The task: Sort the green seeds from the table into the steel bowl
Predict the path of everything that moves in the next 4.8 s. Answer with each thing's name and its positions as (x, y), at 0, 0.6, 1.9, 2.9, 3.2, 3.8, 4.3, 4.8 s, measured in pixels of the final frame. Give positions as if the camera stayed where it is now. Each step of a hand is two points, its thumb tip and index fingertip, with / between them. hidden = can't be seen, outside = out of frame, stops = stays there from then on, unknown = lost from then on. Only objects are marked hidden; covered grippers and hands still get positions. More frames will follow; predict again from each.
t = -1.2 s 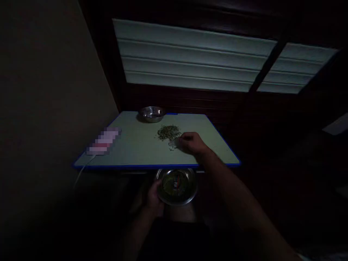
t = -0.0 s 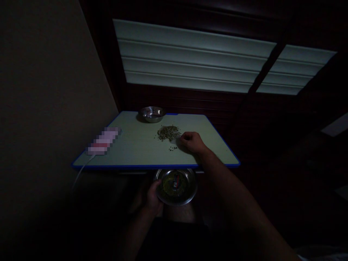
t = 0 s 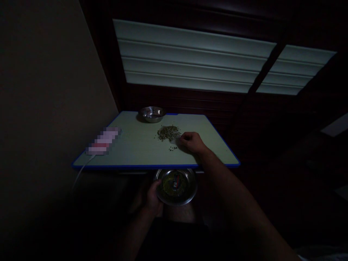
steel bowl with green seeds: (176, 186) (175, 186) (175, 186) (176, 185) (176, 185) (174, 185) (173, 184) (168, 183)
clear plastic scoop: (176, 139) (170, 146) (172, 158) (172, 159) (172, 159) (170, 159) (168, 159) (165, 158)
left hand: (161, 178)/(164, 177) (160, 178)/(163, 175) (160, 178)/(163, 174) (160, 178)/(164, 175) (160, 178)/(163, 176) (157, 178)/(162, 175) (156, 178)/(160, 174) (151, 178)/(156, 173)
right hand: (181, 140)/(180, 142) (174, 148)/(173, 143) (177, 160)/(175, 154) (178, 161)/(179, 156) (178, 161)/(179, 156) (176, 162)/(177, 157) (174, 161)/(175, 156) (171, 161)/(172, 156)

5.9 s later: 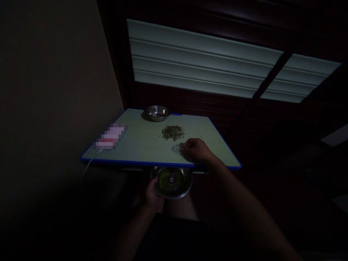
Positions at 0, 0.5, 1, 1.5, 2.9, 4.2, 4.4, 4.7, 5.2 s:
clear plastic scoop: (177, 148) (193, 139) (186, 140) (199, 137) (203, 130) (185, 133) (185, 133) (186, 134) (187, 136)
right hand: (182, 151)/(184, 149) (195, 142)/(197, 142) (188, 145)/(190, 144) (201, 141)/(203, 140) (204, 123)/(206, 124) (191, 135)/(188, 133) (191, 135)/(189, 133) (191, 134)/(190, 134) (191, 136)/(191, 137)

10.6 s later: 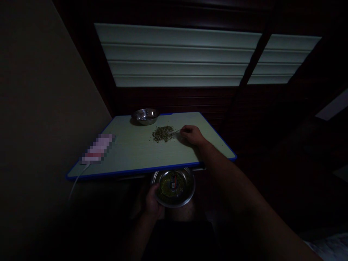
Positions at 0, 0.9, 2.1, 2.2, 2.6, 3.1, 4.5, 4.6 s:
clear plastic scoop: (176, 133) (175, 136) (171, 135) (171, 135) (172, 135) (172, 137) (167, 144) (166, 144)
right hand: (181, 133)/(180, 134) (179, 137)/(179, 137) (175, 135)/(175, 135) (174, 135)/(174, 136) (175, 136)/(175, 136) (175, 138)/(175, 137) (171, 144)/(171, 141) (171, 145)/(171, 142)

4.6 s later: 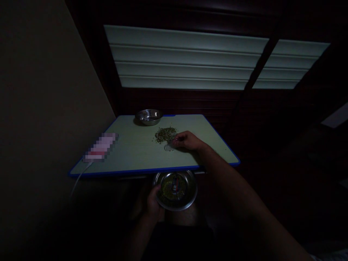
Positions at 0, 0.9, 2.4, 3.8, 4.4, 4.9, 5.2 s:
steel bowl with green seeds: (176, 190) (170, 186) (169, 186) (176, 190) stops
clear plastic scoop: (169, 146) (169, 150) (167, 163) (176, 135) (174, 137) stops
left hand: (161, 184)/(163, 180) (155, 182)/(157, 174) (153, 183)/(155, 176) (160, 183)/(163, 182) (158, 181)/(162, 178) stops
right hand: (173, 146)/(173, 144) (173, 154)/(173, 149) (173, 168)/(173, 162) (178, 136)/(179, 134) (176, 140)/(174, 138) (176, 140)/(176, 139) (177, 141)/(177, 141)

